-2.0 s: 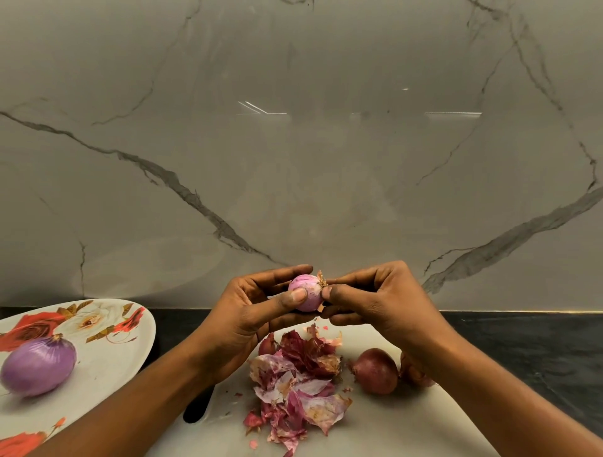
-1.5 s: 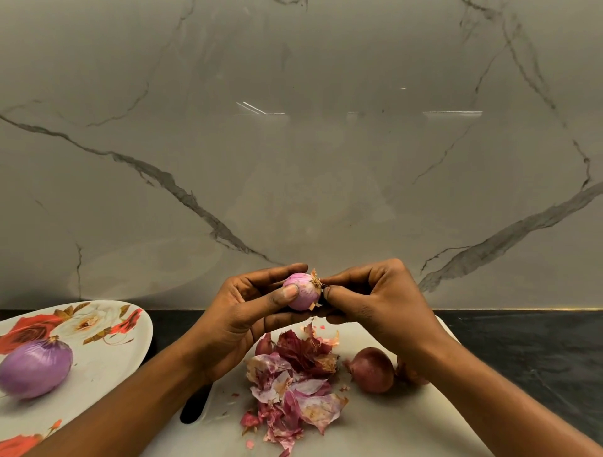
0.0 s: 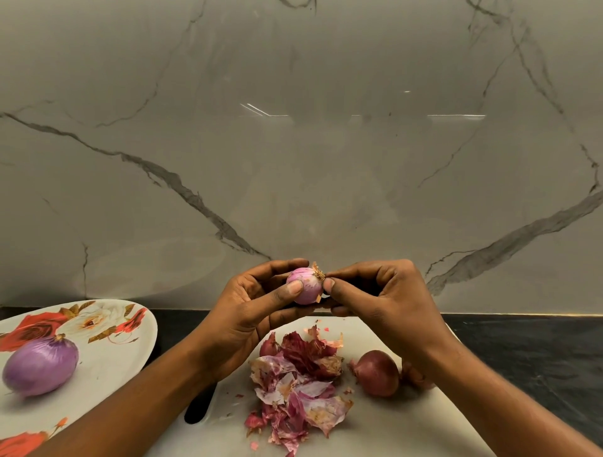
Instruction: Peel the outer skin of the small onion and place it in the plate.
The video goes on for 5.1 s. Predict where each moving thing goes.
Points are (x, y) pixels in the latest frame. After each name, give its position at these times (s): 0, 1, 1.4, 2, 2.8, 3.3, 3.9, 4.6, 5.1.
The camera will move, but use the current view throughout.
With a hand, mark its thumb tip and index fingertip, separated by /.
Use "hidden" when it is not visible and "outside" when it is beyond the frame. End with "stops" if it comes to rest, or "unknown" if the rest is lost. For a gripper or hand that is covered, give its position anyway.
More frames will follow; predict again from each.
small purple onion: (305, 285) (300, 279) (303, 284) (295, 279) (309, 288) (325, 266) (318, 288) (315, 276) (313, 277)
left hand: (295, 289)/(304, 267) (288, 278)/(297, 261) (295, 293)/(296, 268) (285, 269)/(300, 260) (297, 275)/(309, 270) (316, 251)/(325, 257) (314, 275)/(315, 278) (305, 259)/(311, 270) (305, 262)/(310, 269)
right hand: (330, 285)/(325, 277) (331, 298)/(334, 293) (327, 296)/(327, 294) (338, 287)/(343, 291) (316, 302)/(317, 273) (343, 280)/(338, 257) (322, 301)/(321, 266) (329, 298)/(326, 257) (331, 277)/(328, 264)

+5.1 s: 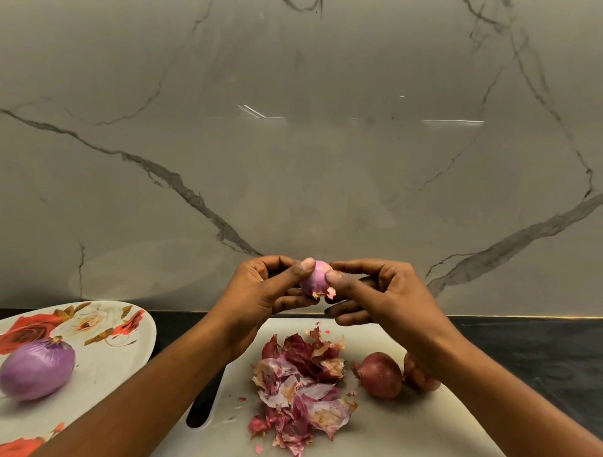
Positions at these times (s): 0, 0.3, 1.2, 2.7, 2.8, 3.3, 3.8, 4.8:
left hand: (309, 264)/(313, 271) (308, 262)/(315, 268) (312, 266)/(319, 274) (314, 281)/(321, 263) (316, 285)/(324, 265) (310, 280)/(319, 260) (308, 276)/(313, 254) (306, 276)/(310, 253)
right hand: (335, 279)/(331, 266) (336, 287)/(328, 264) (332, 294)/(330, 266) (336, 286)/(328, 275) (332, 292)/(328, 278) (342, 276)/(332, 274) (343, 283)/(339, 272) (343, 285)/(340, 284)

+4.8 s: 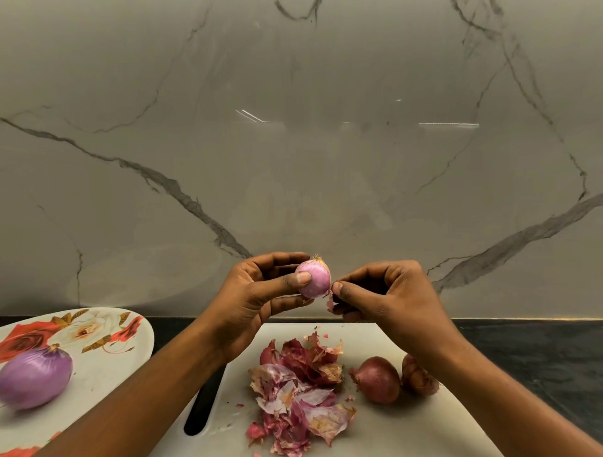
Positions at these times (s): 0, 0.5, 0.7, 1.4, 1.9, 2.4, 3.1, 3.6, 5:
small purple onion: (313, 278) (309, 275) (308, 275) (318, 287) (318, 287) (313, 290) (312, 288) (316, 294) (316, 288)
left hand: (304, 281)/(307, 258) (302, 267)/(312, 257) (302, 263)/(312, 259) (311, 279)/(319, 276) (309, 271)/(322, 279) (303, 281)/(322, 279) (307, 282)/(316, 268) (311, 287)/(323, 277) (308, 282)/(319, 271)
right hand: (340, 289)/(337, 289) (350, 286)/(348, 289) (343, 294)/(343, 298) (324, 305)/(325, 265) (339, 297)/(330, 267) (353, 275)/(346, 269) (327, 294)/(331, 266) (336, 294)/(329, 276) (340, 285)/(336, 279)

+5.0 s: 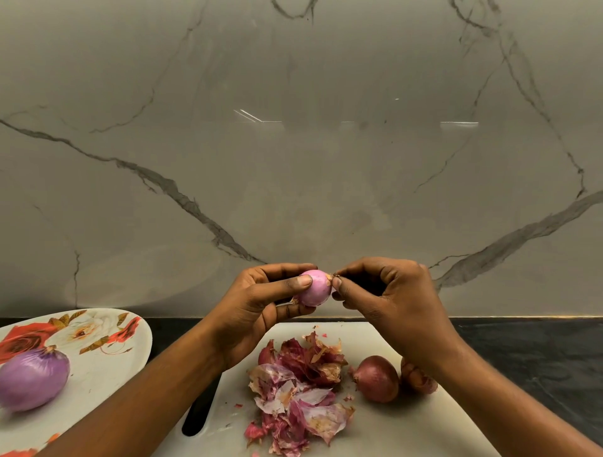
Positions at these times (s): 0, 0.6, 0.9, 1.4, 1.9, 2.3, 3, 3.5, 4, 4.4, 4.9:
left hand: (306, 282)/(317, 270) (302, 285)/(316, 268) (305, 287)/(321, 272) (303, 284)/(319, 267) (308, 295)/(322, 270) (306, 293)/(320, 268) (307, 294)/(321, 267) (300, 268)/(319, 262) (306, 274)/(325, 267) (307, 271)/(331, 272) (300, 263)/(324, 272)
right hand: (338, 284)/(334, 278) (331, 292)/(330, 283) (326, 301)/(324, 276) (349, 283)/(335, 274) (334, 294)/(332, 285) (337, 292)/(332, 285) (340, 289)/(334, 283) (345, 284)/(342, 276) (344, 275)/(339, 270) (341, 271)/(333, 287) (334, 280)/(342, 295)

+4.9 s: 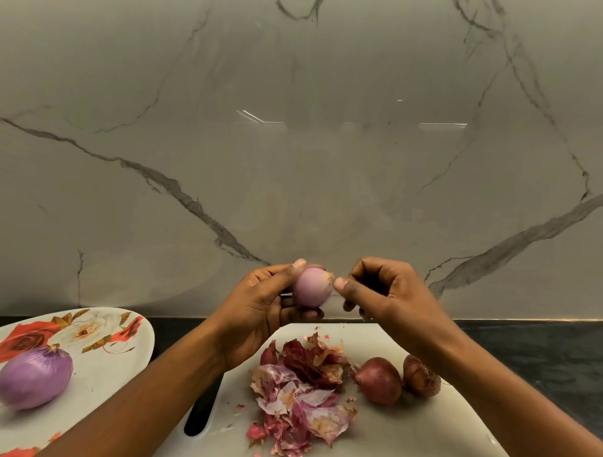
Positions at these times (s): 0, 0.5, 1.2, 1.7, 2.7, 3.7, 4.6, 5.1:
small purple onion: (312, 286) (317, 296) (312, 290) (317, 293) (309, 290) (313, 296) (314, 290) (321, 297)
left hand: (303, 263)/(326, 273) (311, 275)/(326, 281) (305, 270)/(319, 276) (312, 280)/(315, 276) (302, 269)/(321, 275) (309, 271)/(327, 281) (310, 276)/(315, 272) (320, 288)/(316, 282)
right hand: (337, 281)/(345, 296) (327, 302)/(327, 280) (326, 303)/(330, 262) (335, 297)/(332, 292) (352, 284)/(353, 287) (341, 292)/(330, 284) (335, 295)/(330, 283) (336, 294)/(336, 300)

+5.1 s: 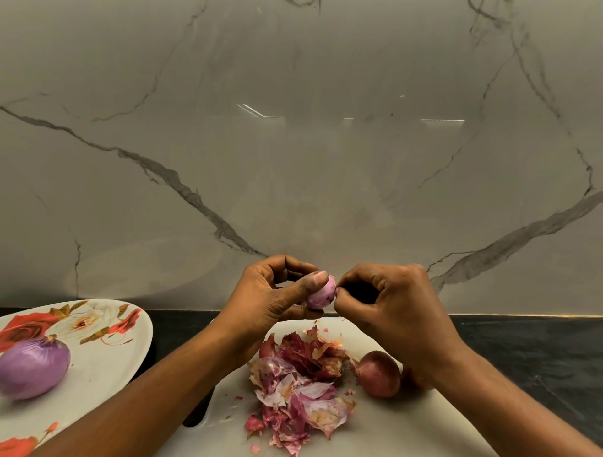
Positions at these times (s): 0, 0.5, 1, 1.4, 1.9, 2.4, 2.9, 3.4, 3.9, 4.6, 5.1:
small purple onion: (320, 290) (317, 285) (314, 283) (315, 289) (315, 290) (314, 288) (315, 283) (320, 288) (315, 286) (306, 278) (317, 287)
left hand: (319, 280)/(316, 275) (311, 272)/(321, 266) (303, 265)/(324, 264) (308, 266)/(329, 267) (309, 266)/(329, 270) (307, 263)/(328, 269) (309, 268)/(319, 264) (314, 272)/(325, 269) (307, 267)/(325, 269) (299, 253)/(319, 269) (315, 272)/(330, 269)
right hand: (336, 287)/(336, 293) (354, 274)/(356, 285) (333, 287)/(338, 291) (330, 295)/(327, 272) (331, 292)/(326, 274) (346, 282)/(333, 272) (335, 288)/(329, 280) (339, 286)/(339, 291) (352, 279)/(352, 286) (336, 296)/(335, 297) (336, 281)/(331, 272)

